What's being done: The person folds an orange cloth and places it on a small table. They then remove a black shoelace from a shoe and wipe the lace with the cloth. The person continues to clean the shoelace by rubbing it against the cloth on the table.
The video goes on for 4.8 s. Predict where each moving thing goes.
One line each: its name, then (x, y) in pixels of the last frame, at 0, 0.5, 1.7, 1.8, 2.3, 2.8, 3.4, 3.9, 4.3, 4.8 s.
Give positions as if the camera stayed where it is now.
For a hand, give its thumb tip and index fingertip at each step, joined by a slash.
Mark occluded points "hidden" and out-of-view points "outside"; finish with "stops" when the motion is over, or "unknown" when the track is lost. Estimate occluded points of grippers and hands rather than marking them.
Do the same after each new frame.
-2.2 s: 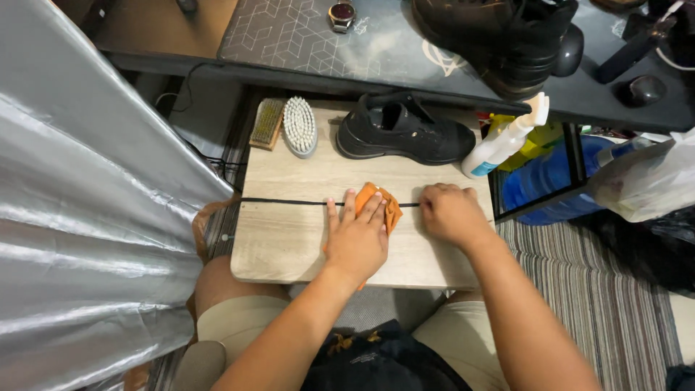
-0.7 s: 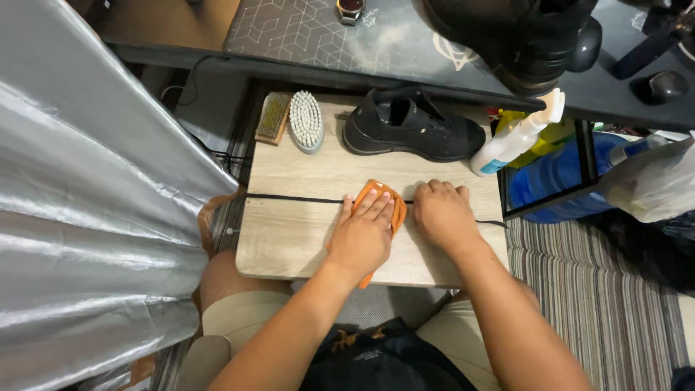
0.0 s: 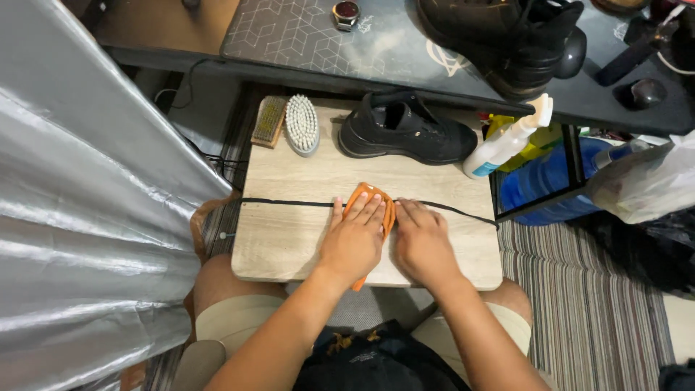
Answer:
orange cloth: (371, 203) (370, 204) (362, 206) (354, 204) (360, 208) (352, 232) (336, 212) (337, 208) (336, 202) (312, 199)
black shoelace: (395, 200) (398, 203) (390, 205) (385, 204) (384, 207) (381, 206) (380, 206) (379, 206) (375, 201) (365, 203)
left hand: (377, 235)/(381, 205) (374, 235)/(379, 205) (368, 235)/(370, 206) (360, 234)/(362, 206) (354, 236)/(358, 204) (340, 223)/(331, 205) (366, 238)/(374, 208) (368, 237)/(368, 202) (363, 228)/(358, 195) (335, 221)/(329, 190)
right hand: (401, 233)/(397, 205) (401, 228)/(411, 201) (406, 230)/(410, 205) (406, 229)/(410, 204) (388, 236)/(389, 205) (378, 226)/(387, 206) stops

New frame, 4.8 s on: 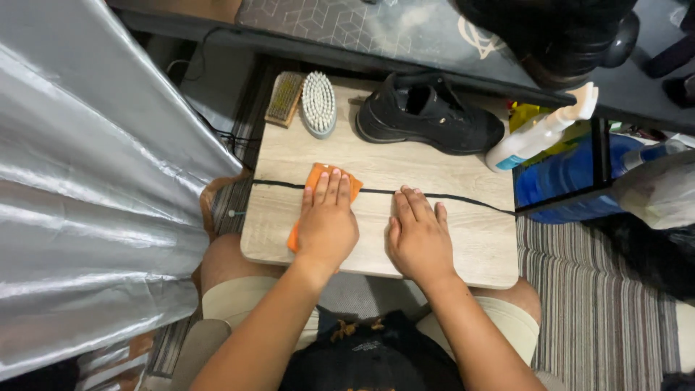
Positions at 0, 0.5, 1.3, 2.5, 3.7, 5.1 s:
left hand: (348, 208)/(342, 176) (351, 207)/(347, 174) (351, 209)/(347, 175) (353, 207)/(347, 175) (368, 206)/(354, 175) (373, 213)/(363, 178)
right hand: (394, 220)/(400, 191) (417, 221)/(430, 191) (407, 228)/(420, 195) (388, 194)/(394, 192) (396, 200)/(397, 188) (413, 203)/(414, 199)

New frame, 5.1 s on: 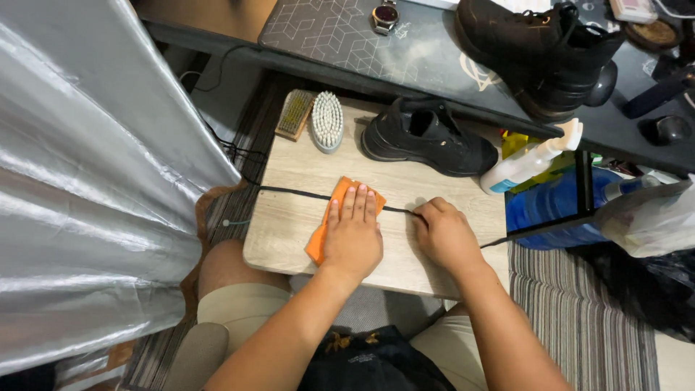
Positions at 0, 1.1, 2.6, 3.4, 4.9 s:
black shoelace: (395, 210) (388, 211) (388, 212) (391, 213) (444, 228)
right hand: (416, 218)/(417, 214) (397, 217)/(402, 216) (389, 215)/(389, 212) (401, 218)/(404, 218) (388, 205)/(395, 207)

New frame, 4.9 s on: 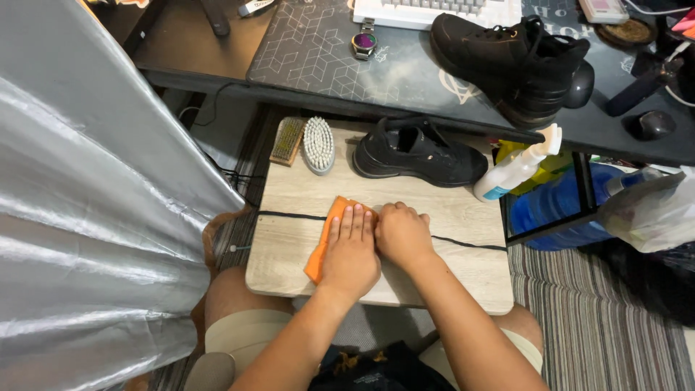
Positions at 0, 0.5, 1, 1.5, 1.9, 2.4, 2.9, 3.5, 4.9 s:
black shoelace: (437, 238) (380, 225) (384, 227) (388, 227) (381, 223) (380, 222) (381, 229) (385, 228) (378, 228)
right hand: (380, 220)/(388, 221) (388, 225)/(389, 226) (392, 232)/(398, 233) (408, 232)/(413, 232) (383, 228)/(385, 226) (383, 226)/(387, 228) (393, 231)/(397, 233) (406, 231)/(413, 232) (384, 229)/(391, 232)

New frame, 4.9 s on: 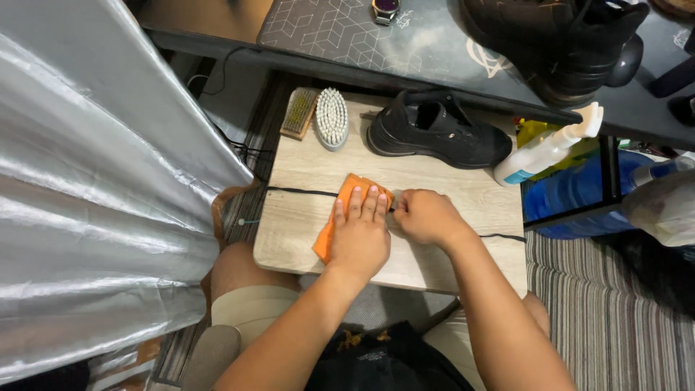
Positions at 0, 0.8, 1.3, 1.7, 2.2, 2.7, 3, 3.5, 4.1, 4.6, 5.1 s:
orange cloth: (352, 198) (365, 236) (368, 235) (367, 234) (367, 235) (366, 234) (366, 235) (366, 234) (363, 237) (366, 237) (369, 239)
black shoelace: (393, 211) (398, 210) (399, 209) (400, 210) (402, 210) (406, 210) (408, 209) (411, 209) (404, 211) (396, 208) (401, 213)
left hand: (383, 228)/(382, 195) (379, 191)/(378, 183) (382, 204)/(371, 182) (377, 194)/(372, 174) (373, 192)/(373, 175) (373, 191)/(372, 175) (372, 189)/(372, 174) (372, 189)/(372, 175) (377, 202)/(370, 177) stops
right hand: (399, 212)/(406, 215) (412, 212)/(412, 211) (411, 209)/(412, 212) (416, 214)/(417, 216) (426, 216)/(422, 217) (461, 219)/(456, 221) (470, 219)/(464, 219) (498, 223)/(493, 223) (424, 221)/(432, 205) (404, 208)/(406, 206) (412, 217)/(418, 222)

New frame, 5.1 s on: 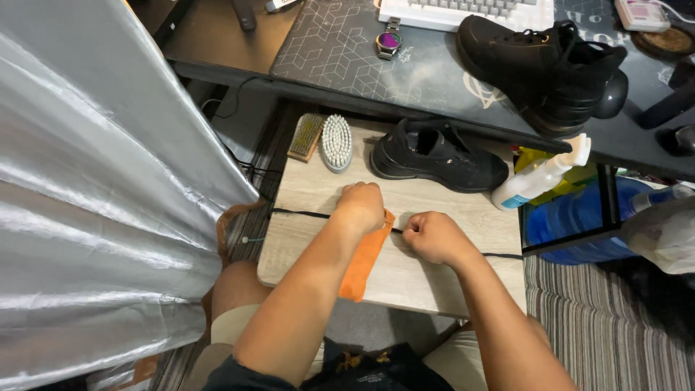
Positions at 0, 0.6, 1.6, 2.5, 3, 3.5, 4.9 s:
black shoelace: (397, 230) (406, 231) (407, 229) (393, 232) (401, 234) (412, 234) (394, 233)
right hand: (407, 234)/(413, 239) (436, 237)/(440, 241) (443, 239)/(446, 218) (396, 238)/(400, 236) (415, 239)/(420, 242) (438, 244)/(443, 246) (399, 240)/(404, 240)

